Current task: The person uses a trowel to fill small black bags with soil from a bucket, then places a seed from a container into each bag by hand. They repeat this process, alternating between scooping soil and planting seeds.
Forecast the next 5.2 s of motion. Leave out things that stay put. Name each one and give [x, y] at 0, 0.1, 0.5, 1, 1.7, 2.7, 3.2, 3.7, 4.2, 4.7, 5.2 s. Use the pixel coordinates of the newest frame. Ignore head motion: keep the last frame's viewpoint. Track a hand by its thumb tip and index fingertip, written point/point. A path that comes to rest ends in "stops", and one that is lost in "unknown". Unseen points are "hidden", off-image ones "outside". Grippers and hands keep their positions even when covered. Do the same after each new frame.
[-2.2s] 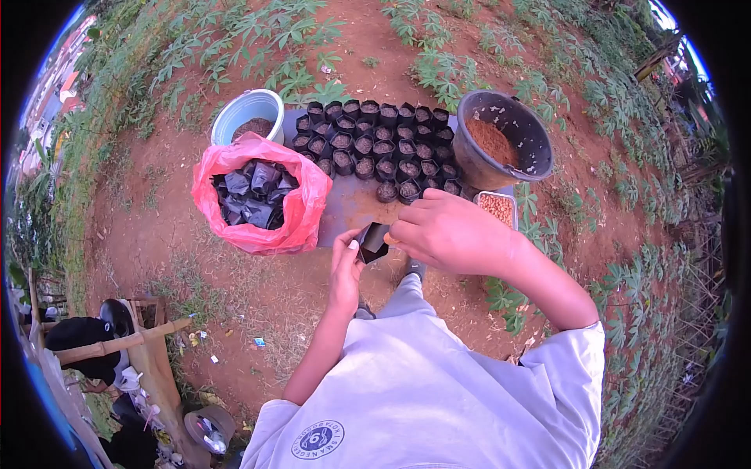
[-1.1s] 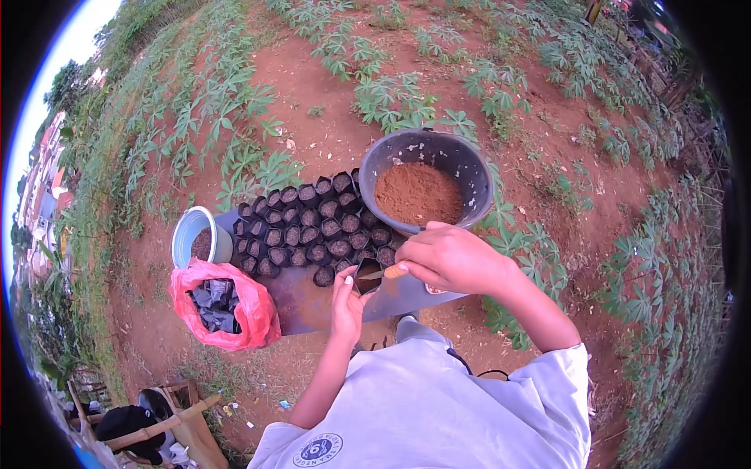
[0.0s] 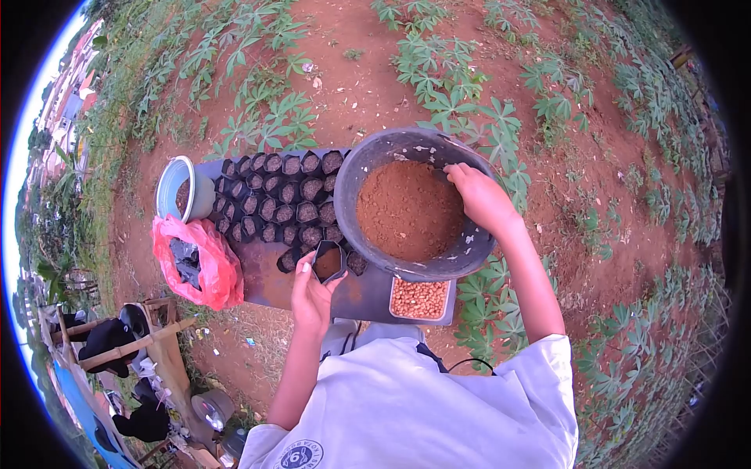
small trowel with wooden handle: [447, 175] [445, 174] [428, 190] [425, 211] [435, 209] [432, 219] [430, 222] [388, 284] [279, 337] [193, 358] [206, 379]
small black seedling bag: [329, 261] [330, 261] [329, 262] [331, 267] [324, 274] [322, 279] [324, 278] [325, 286] [284, 306] [224, 333] [234, 342]
left hand: [305, 263]/[318, 250] [305, 263]/[319, 249] [304, 265]/[319, 249] [306, 270]/[321, 255] [299, 278]/[313, 260] [295, 284]/[312, 264] [299, 283]/[313, 265] [300, 287]/[315, 269] [263, 307]/[275, 290] [211, 334]/[218, 321] [218, 337]/[229, 330]
right hand: [470, 190]/[452, 170] [468, 189]/[450, 170] [455, 205]/[438, 190] [447, 212]/[438, 202] [463, 213]/[453, 206] [460, 221]/[452, 214] [465, 229]/[457, 218] [444, 297]/[430, 279] [316, 361]/[304, 343] [197, 365]/[189, 345] [206, 384]/[199, 367]

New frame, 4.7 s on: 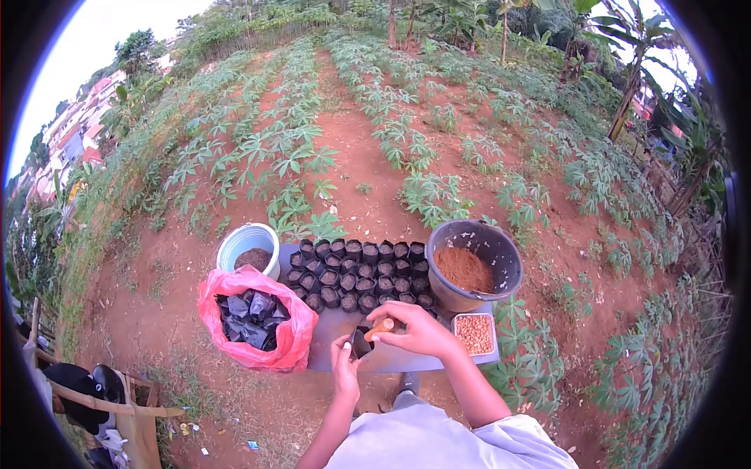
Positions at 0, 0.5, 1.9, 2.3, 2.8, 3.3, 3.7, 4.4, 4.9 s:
small trowel with wooden handle: [370, 335] [383, 355] [524, 276] [502, 266] [494, 262] [490, 266] [486, 262] [482, 267] [483, 270]
small black seedling bag: [360, 344] [366, 356] [445, 285] [440, 292] [438, 298] [441, 297] [436, 290] [421, 268] [420, 268]
left hand: [346, 345]/[350, 337] [350, 351]/[359, 346] [433, 281]/[438, 276] [429, 288]/[431, 284] [429, 296]/[428, 290] [430, 295]/[431, 289] [424, 286]/[426, 281] [406, 264]/[415, 259] [404, 262]/[413, 259]
right hand: [376, 340]/[371, 319] [379, 364]/[377, 343] [530, 278]/[536, 259] [505, 263]/[504, 249] [499, 260]/[501, 255] [500, 267]/[492, 253] [493, 253]/[490, 240] [491, 258]/[492, 246] [492, 273]/[490, 267]

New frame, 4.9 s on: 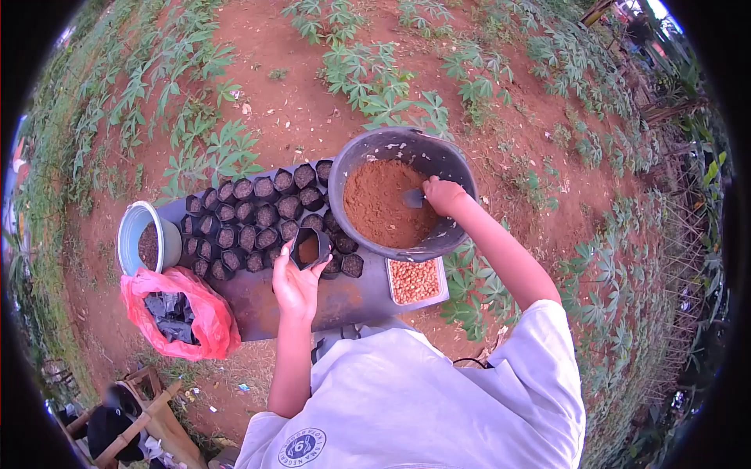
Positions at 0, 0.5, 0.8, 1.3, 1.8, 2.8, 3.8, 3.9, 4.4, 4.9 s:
small trowel with wooden handle: [422, 196] [418, 203] [413, 207] [421, 222] [404, 318] [289, 455] [388, 297] [411, 262] [427, 191] [415, 200]
small black seedling bag: [310, 249] [325, 259] [329, 271] [347, 296] [348, 331] [288, 406] [325, 318] [331, 306] [336, 282] [332, 284]
left hand: [283, 250]/[299, 233] [298, 262]/[314, 244] [302, 278]/[314, 256] [325, 305]/[332, 283] [328, 337]/[334, 319] [267, 410]/[274, 396] [302, 321]/[312, 306] [310, 309]/[319, 293] [317, 286]/[321, 270] [313, 287]/[320, 274]
right hand: [435, 201]/[433, 191] [429, 204]/[426, 195] [429, 209]/[422, 202] [448, 220]/[432, 216] [444, 312]/[429, 306] [317, 458]/[305, 456] [430, 300]/[425, 286] [449, 269]/[444, 250] [448, 201]/[442, 188] [437, 205]/[430, 196]

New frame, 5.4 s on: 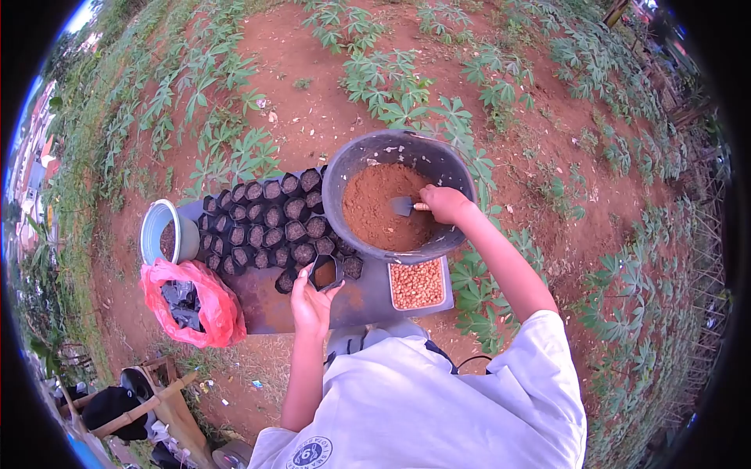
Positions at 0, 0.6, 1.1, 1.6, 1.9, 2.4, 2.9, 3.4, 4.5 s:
small trowel with wooden handle: [414, 206] [414, 208] [398, 230] [294, 358] [264, 395] [250, 433] [244, 443] [257, 424] [417, 197]
small black seedling bag: [325, 273] [318, 285] [323, 295] [275, 351] [256, 386] [257, 403] [262, 401] [259, 383] [335, 251]
left hand: [302, 273]/[310, 261] [294, 287]/[305, 271] [300, 298]/[310, 282] [257, 356]/[264, 342] [240, 390]/[245, 376] [240, 409]/[243, 395] [245, 404]/[251, 393] [240, 385]/[248, 373] [310, 253]/[322, 241]
right hand: [435, 208]/[428, 201] [441, 207]/[431, 202] [439, 226]/[425, 221] [336, 352]/[316, 349] [296, 393]/[279, 388] [274, 439]/[263, 434] [260, 450]/[253, 443] [277, 432]/[278, 419] [446, 204]/[441, 180]

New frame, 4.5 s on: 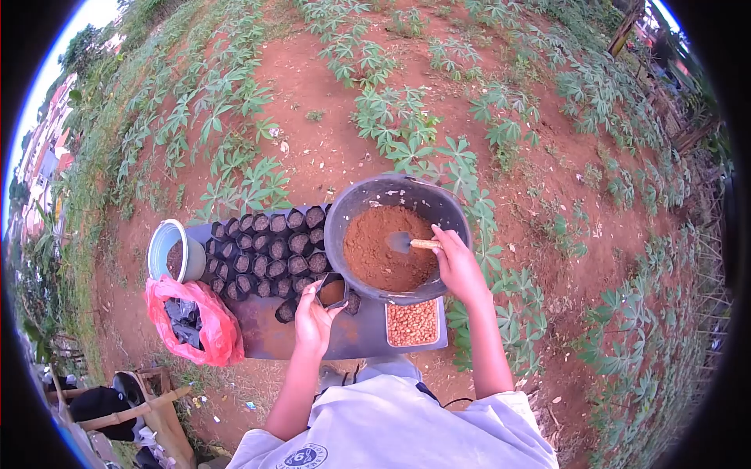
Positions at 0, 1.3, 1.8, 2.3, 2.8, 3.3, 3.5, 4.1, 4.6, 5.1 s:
small trowel with wooden handle: [412, 243] [394, 235] [394, 234] [378, 260] [278, 371] [227, 434] [219, 448] [235, 451] [313, 397] [406, 298]
small black seedling bag: [332, 290] [324, 273] [304, 285] [292, 310] [263, 360] [236, 410] [238, 417] [256, 415] [263, 386] [304, 322]
left hand: [309, 290]/[321, 279] [302, 275]/[313, 262] [281, 288]/[295, 273] [271, 312]/[282, 300] [241, 361]/[251, 349] [217, 410]/[225, 398] [221, 417]/[227, 406] [237, 412]/[245, 403] [243, 385]/[253, 375] [280, 321]/[291, 311]
right hand: [439, 250]/[435, 228] [421, 235]/[414, 229] [423, 233]/[415, 229] [417, 263]/[405, 257] [320, 377]/[301, 367] [251, 444]/[240, 437] [232, 455]/[228, 447] [244, 456]/[251, 452] [354, 412]/[356, 404] [447, 306]/[449, 301]

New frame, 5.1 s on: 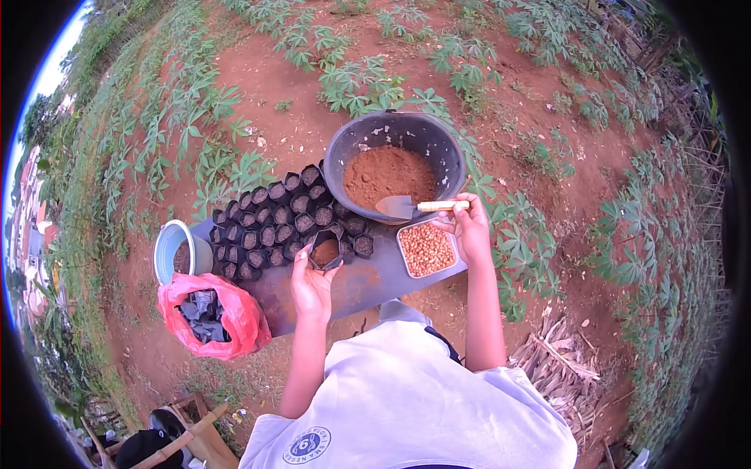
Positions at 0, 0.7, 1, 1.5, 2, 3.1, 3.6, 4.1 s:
small trowel with wooden handle: [417, 206] [448, 183] [458, 173] [443, 178] [452, 170] [416, 161] [416, 172] [414, 175]
small black seedling bag: [325, 250] [347, 195] [341, 190] [336, 194] [326, 199] [343, 201] [327, 201] [312, 197]
left hand: [302, 254]/[311, 243] [323, 194]/[335, 185] [317, 190]/[329, 179] [312, 194]/[324, 183] [302, 202]/[312, 188] [320, 205]/[331, 192] [303, 204]/[317, 191] [288, 201]/[303, 188]
right hand: [457, 203]/[457, 198] [471, 162]/[469, 160] [483, 155]/[481, 154] [460, 151]/[458, 150] [465, 141]/[464, 144] [434, 155]/[432, 149] [426, 171]/[427, 166] [427, 170]/[423, 165]

